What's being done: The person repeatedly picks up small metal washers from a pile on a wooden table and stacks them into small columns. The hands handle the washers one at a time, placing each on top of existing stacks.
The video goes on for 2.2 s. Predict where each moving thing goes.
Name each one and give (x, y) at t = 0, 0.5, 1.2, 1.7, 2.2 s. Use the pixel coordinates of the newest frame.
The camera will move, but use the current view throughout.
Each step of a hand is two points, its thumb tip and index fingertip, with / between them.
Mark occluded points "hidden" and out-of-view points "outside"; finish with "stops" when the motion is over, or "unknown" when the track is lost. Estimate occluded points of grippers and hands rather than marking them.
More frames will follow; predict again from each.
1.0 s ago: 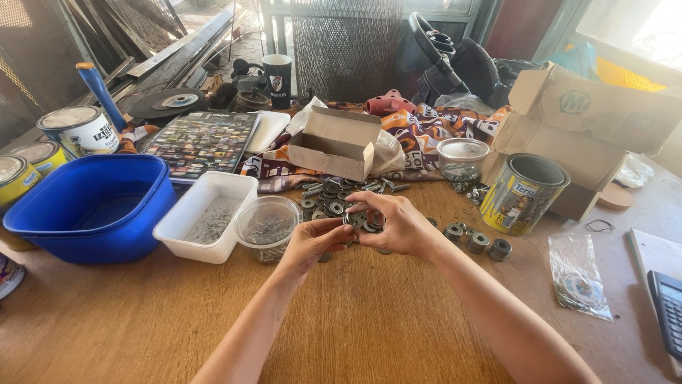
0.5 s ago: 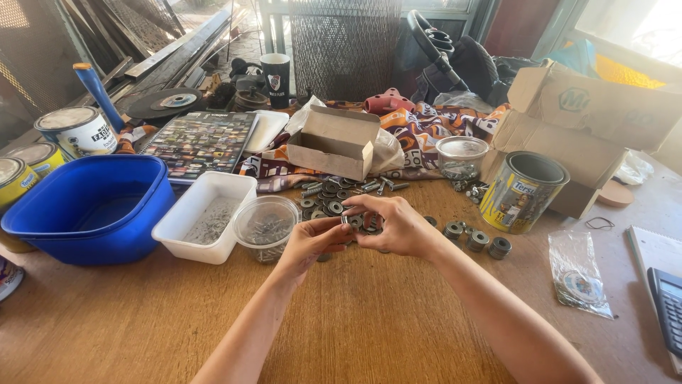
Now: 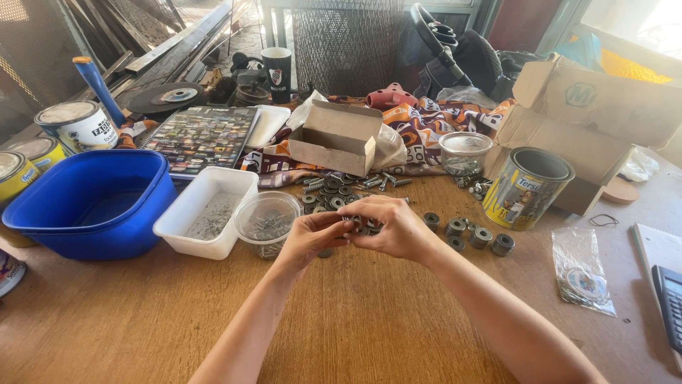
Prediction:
small stack of metal washers: (348, 219) (343, 219) (330, 209) stops
left hand: (352, 224)/(349, 213) (355, 227)/(352, 213) (345, 215)/(340, 203) stops
right hand: (349, 237)/(338, 212) (346, 232)/(334, 214) (340, 231)/(339, 209) (332, 255)/(314, 251) (348, 227)/(343, 206)

